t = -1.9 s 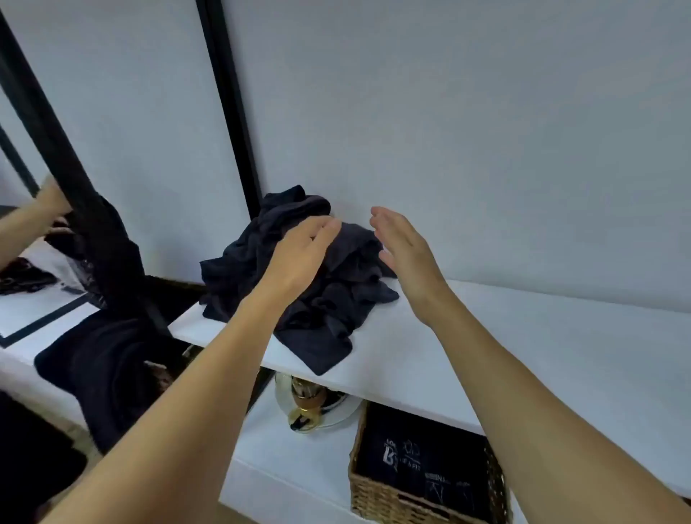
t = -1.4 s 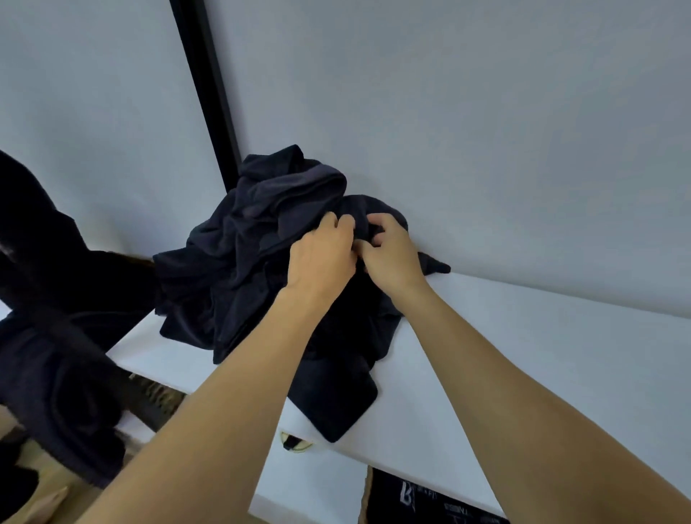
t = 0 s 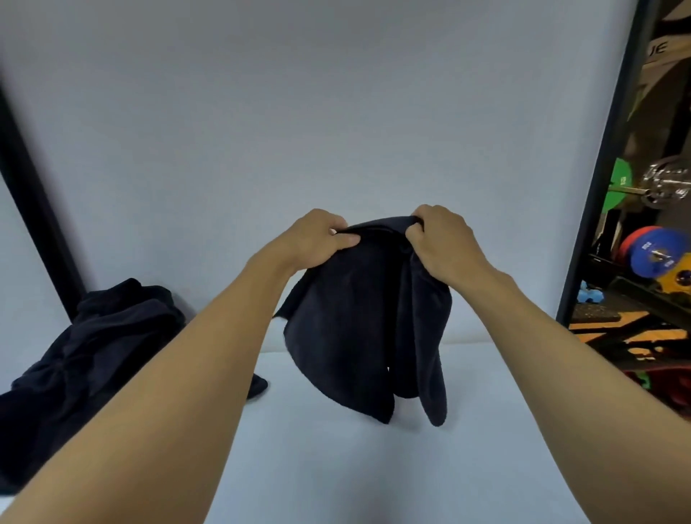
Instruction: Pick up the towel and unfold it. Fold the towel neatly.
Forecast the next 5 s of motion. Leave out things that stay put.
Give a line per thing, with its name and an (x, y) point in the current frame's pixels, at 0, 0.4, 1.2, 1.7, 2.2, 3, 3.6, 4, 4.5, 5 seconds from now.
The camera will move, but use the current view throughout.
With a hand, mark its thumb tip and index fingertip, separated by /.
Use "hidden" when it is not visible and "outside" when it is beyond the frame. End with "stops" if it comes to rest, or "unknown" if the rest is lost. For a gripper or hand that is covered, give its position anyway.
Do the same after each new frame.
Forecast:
dark navy towel with white logo: (367, 319) (366, 340) (354, 346) (351, 326) (377, 320) (337, 242) (349, 143) (354, 310) (365, 462) (359, 426)
left hand: (359, 238)/(352, 253) (380, 208)/(386, 227) (356, 230)/(347, 238) (322, 216)/(321, 225) (302, 303)/(301, 298) (262, 96)/(268, 94) outside (196, 164)/(211, 178) (263, 387)/(268, 390) (286, 361)/(266, 354)
right hand: (420, 224)/(414, 233) (356, 208)/(374, 210) (350, 265)/(347, 212) (360, 233)/(358, 215) (419, 198)/(413, 209) (447, 136)/(436, 126) outside (507, 157)/(490, 177) (446, 364)/(436, 374) (417, 347)/(425, 335)

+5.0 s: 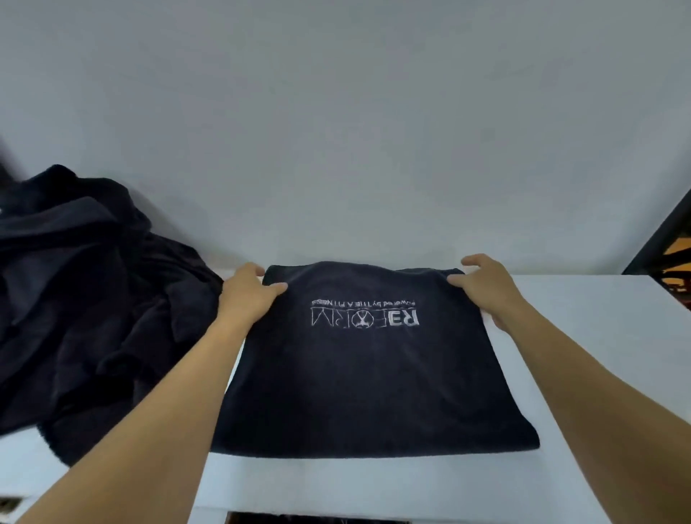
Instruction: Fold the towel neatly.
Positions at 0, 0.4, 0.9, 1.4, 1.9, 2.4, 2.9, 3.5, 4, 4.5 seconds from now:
dark navy towel with white logo: (369, 365) (359, 369) (363, 340) (364, 125) (370, 426) (381, 409) (381, 404) (363, 368) (359, 355) (349, 357)
left hand: (282, 284)/(259, 274) (288, 442)/(293, 383) (228, 320)/(242, 319) outside (210, 487)/(221, 486) (301, 317)/(280, 300) (314, 311)/(303, 289) (288, 275)/(270, 275) (293, 240)/(287, 229) (265, 245)/(271, 226)
right hand: (449, 278)/(460, 262) (432, 430)/(420, 385) (506, 336)/(481, 335) outside (550, 488)/(526, 492) (472, 316)/(486, 307) (462, 281)/(463, 279) (445, 270)/(449, 271) (439, 237)/(435, 238) (460, 249)/(442, 249)

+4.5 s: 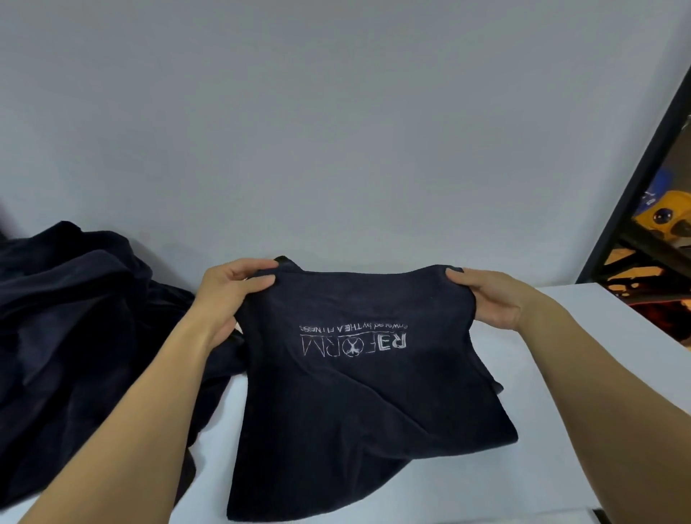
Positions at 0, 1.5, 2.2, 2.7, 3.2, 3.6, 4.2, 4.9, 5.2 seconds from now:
dark navy towel with white logo: (358, 380) (369, 389) (354, 385) (344, 384) (352, 348) (362, 163) (372, 351) (379, 372) (376, 378)
left hand: (273, 282)/(277, 264) (297, 287)/(292, 286) (270, 264)/(272, 258) (274, 221)/(277, 218) (264, 223)/(261, 224) (227, 64)/(220, 55) (201, 162)/(201, 153) (228, 419)/(240, 384) (261, 366)/(269, 359)
right hand: (445, 272)/(429, 274) (404, 290)/(412, 296) (433, 313)/(414, 305) (429, 358)/(390, 332) (456, 238)/(457, 242) (523, 66)/(502, 75) (546, 155)/(533, 153) (547, 344)/(548, 360) (488, 338)/(483, 351)

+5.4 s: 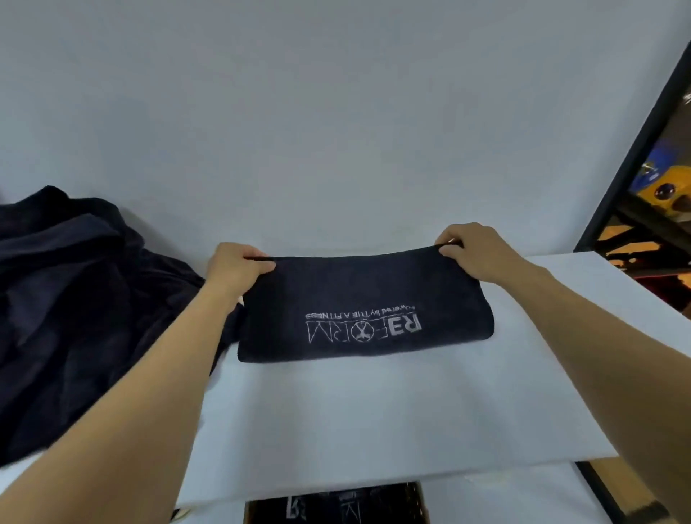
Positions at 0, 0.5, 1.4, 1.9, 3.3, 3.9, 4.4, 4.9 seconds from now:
dark navy towel with white logo: (365, 306) (366, 310) (359, 384) (359, 412) (354, 365) (362, 367) (357, 343) (351, 316)
left hand: (272, 266)/(272, 263) (335, 293)/(318, 271) (367, 461)/(349, 421) (325, 480)/(331, 451) (322, 389)/(330, 394) (340, 396)/(337, 391) (339, 380)/(330, 345) (341, 305)/(328, 290)
right hand: (446, 247)/(437, 249) (409, 273)/(413, 268) (432, 423)/(445, 405) (420, 465)/(424, 415) (389, 385)/(382, 382) (388, 388)/(373, 380) (368, 337)/(360, 329) (361, 304)/(356, 299)

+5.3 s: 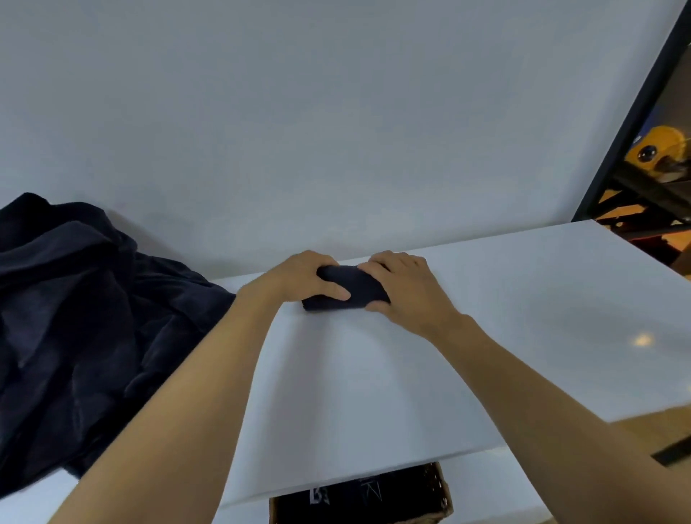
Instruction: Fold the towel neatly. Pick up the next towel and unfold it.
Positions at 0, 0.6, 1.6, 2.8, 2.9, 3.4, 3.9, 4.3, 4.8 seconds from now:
dark navy towel with white logo: (351, 287) (443, 262) (530, 236) (578, 218) (622, 241) (617, 243) (612, 245) stops
dark navy towel with white logo: hidden hidden hidden hidden hidden (176, 312) (199, 315) (212, 261) (365, 218)
left hand: (349, 296)/(344, 281) (437, 246)/(428, 244) (562, 262)/(543, 226) (588, 267)/(585, 215) (554, 260)/(560, 211) (231, 343)/(218, 327) (159, 308)/(175, 300) (199, 70)/(222, 72) outside
right hand: (368, 305)/(363, 269) (447, 251)/(456, 249) (541, 257)/(554, 227) (582, 243)/(586, 215) (554, 230)/(550, 202) (229, 327)/(215, 288) (221, 282)/(230, 287) (184, 95)/(182, 111) (465, 19)/(433, 25)

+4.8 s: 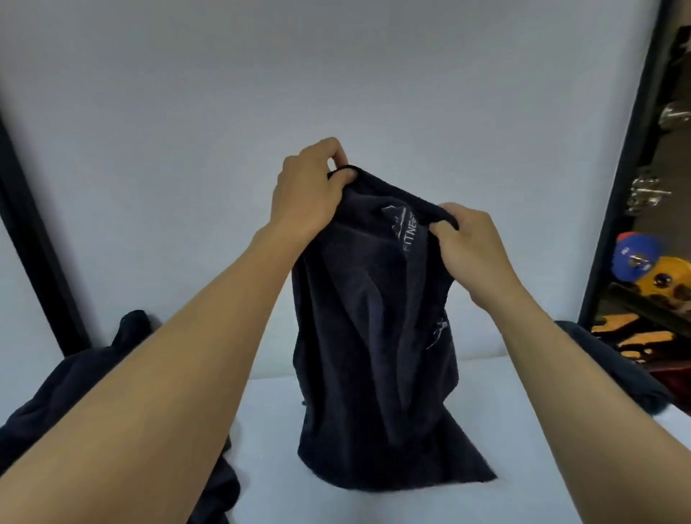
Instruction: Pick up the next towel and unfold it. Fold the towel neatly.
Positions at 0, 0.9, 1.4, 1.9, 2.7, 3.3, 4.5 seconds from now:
dark navy towel with white logo: (378, 340) (422, 331) (381, 361) (370, 166) outside (378, 454) (366, 380)
left hand: (350, 164)/(344, 171) (341, 163)/(352, 184) (302, 256)/(295, 265) outside (263, 401)/(263, 408) (295, 350)/(294, 364) (288, 307)/(300, 301)
right hand: (439, 227)/(421, 227) (473, 225)/(465, 232) (474, 263)/(483, 268) outside (526, 413)/(535, 420) (450, 353)/(460, 361) (456, 326)/(460, 324)

